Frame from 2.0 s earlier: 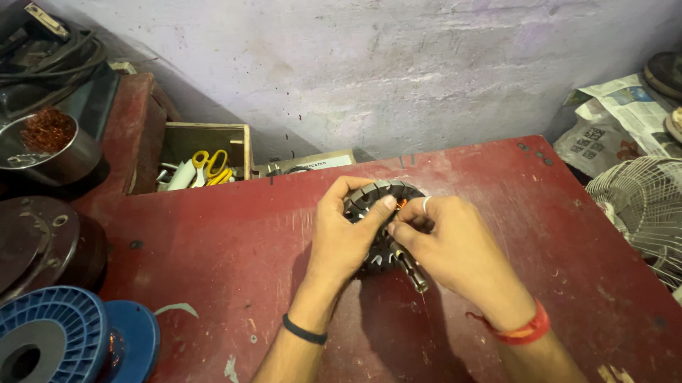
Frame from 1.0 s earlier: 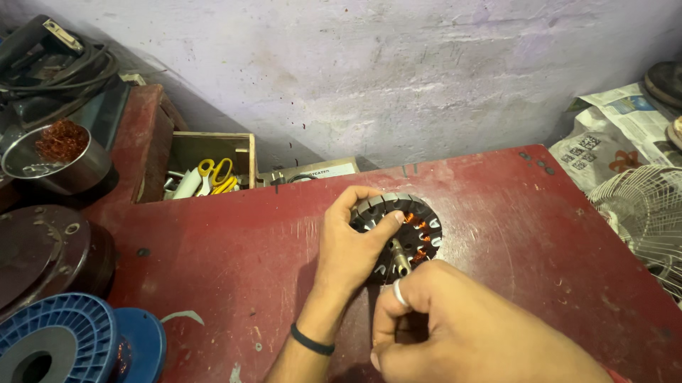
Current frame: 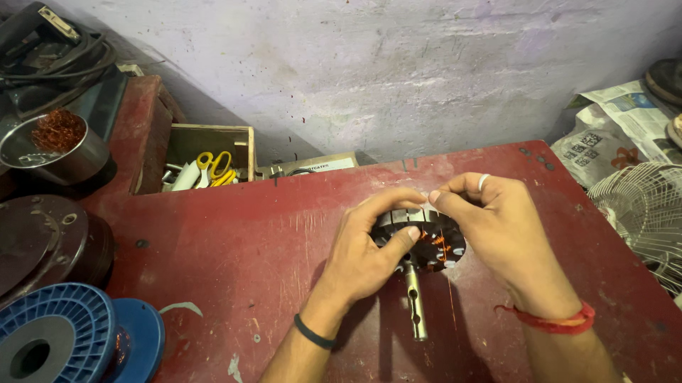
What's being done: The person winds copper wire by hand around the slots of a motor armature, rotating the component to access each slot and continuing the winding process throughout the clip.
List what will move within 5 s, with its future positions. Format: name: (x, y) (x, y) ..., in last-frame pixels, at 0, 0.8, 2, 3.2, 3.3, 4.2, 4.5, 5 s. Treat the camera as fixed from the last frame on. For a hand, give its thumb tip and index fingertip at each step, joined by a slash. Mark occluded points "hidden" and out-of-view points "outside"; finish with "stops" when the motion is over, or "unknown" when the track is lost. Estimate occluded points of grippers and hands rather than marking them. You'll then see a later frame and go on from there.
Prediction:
round slotted motor armature with metal shaft: (411, 242) (408, 239) (393, 233) (399, 236) (399, 235) (400, 234) (412, 233) (421, 224)
thin copper wire strand: (428, 202) (433, 204) (409, 244) (409, 236) (408, 236) (404, 225) (416, 221) hidden
left hand: (414, 232)/(420, 201) (402, 228)/(408, 204) (395, 217)/(394, 220) (394, 224)/(396, 215) (395, 223)/(395, 215) (394, 225)/(393, 214) (389, 212)/(393, 205) (408, 203)/(392, 197)
right hand: (437, 195)/(432, 200) (441, 200)/(442, 212) (410, 249)/(410, 246) (419, 226)/(409, 207) (417, 224)/(407, 208) (412, 221)/(412, 207) (427, 214)/(431, 204) (432, 214)/(451, 199)

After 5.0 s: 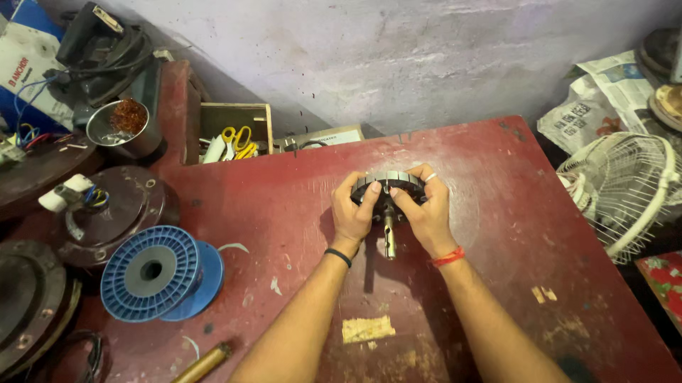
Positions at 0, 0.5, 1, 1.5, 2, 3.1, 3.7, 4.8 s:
round slotted motor armature with metal shaft: (388, 196) (387, 192) (391, 233) (389, 248) (386, 254) (381, 230) (393, 243) (391, 252)
left hand: (379, 182)/(372, 183) (376, 189)/(365, 167) (384, 237)/(365, 195) (379, 264)/(365, 208) (376, 269)/(369, 217) (372, 237)/(360, 225) (388, 267)/(377, 234) (388, 283)/(387, 240)
right hand: (394, 190)/(404, 182) (389, 195)/(398, 186) (404, 250)/(403, 232) (401, 248)/(395, 245) (403, 252)/(395, 249) (379, 262)/(390, 250) (377, 334)/(376, 328) (404, 229)/(406, 227)

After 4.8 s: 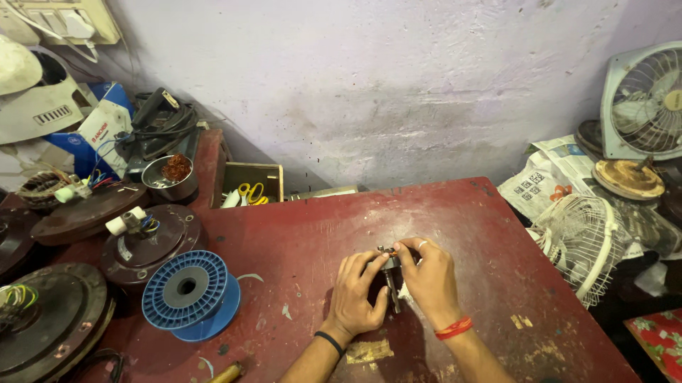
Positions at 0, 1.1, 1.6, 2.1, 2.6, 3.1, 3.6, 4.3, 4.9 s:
left hand: (385, 290)/(385, 254) (380, 278)/(374, 255) stops
right hand: (399, 245)/(400, 243) (391, 275)/(392, 270) (396, 278)/(399, 271) (389, 278)/(393, 272) (396, 294)/(396, 291) (399, 319)/(396, 312) (399, 286)/(393, 257) (387, 276)/(381, 255) (388, 293)/(391, 280)

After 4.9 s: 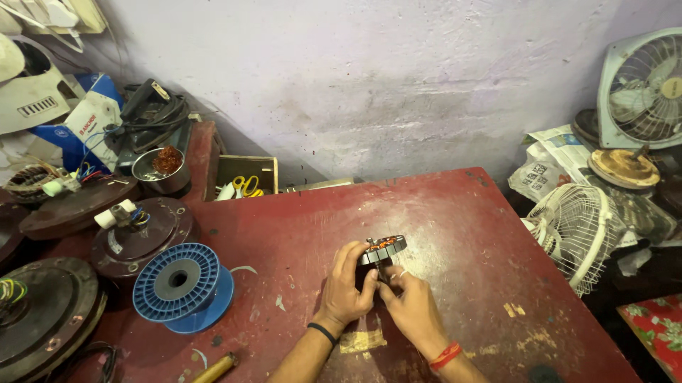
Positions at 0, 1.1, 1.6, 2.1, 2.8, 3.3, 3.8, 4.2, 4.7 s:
right hand: (380, 285)/(383, 273) (376, 254)/(378, 247) (383, 247)/(383, 244) (392, 271)/(393, 267) (392, 286)/(390, 283) (400, 330)/(398, 329) (381, 268)/(371, 249) (389, 264)/(378, 245) (393, 264)/(382, 245)

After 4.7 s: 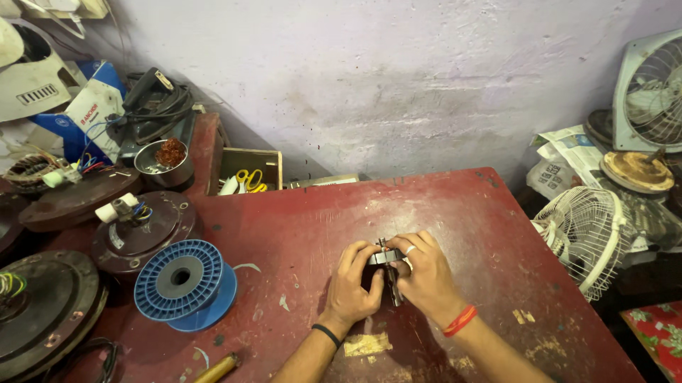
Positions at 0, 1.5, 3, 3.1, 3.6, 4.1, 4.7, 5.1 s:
right hand: (400, 263)/(389, 244) (394, 271)/(393, 271) (392, 277)/(393, 275) (392, 278)/(393, 277) (399, 300)/(398, 302) (413, 328)/(408, 322) (394, 279)/(388, 250) (382, 269)/(377, 249)

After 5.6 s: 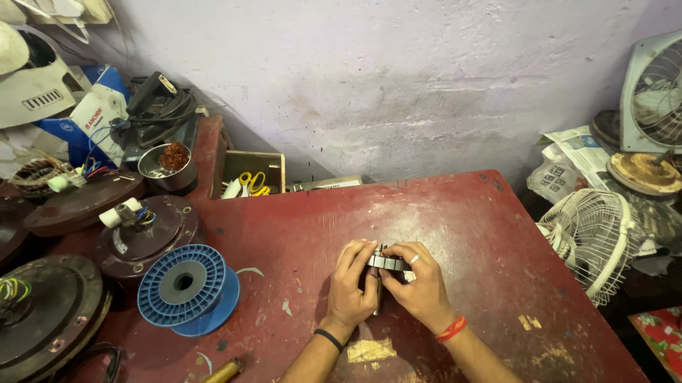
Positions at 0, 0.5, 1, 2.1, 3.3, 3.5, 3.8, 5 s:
right hand: (382, 271)/(387, 251) (386, 268)/(388, 248) (391, 271)/(392, 250) (394, 270)/(401, 252) (389, 303)/(393, 266) (397, 298)/(392, 266) (396, 285)/(395, 272) (407, 257)/(407, 253)

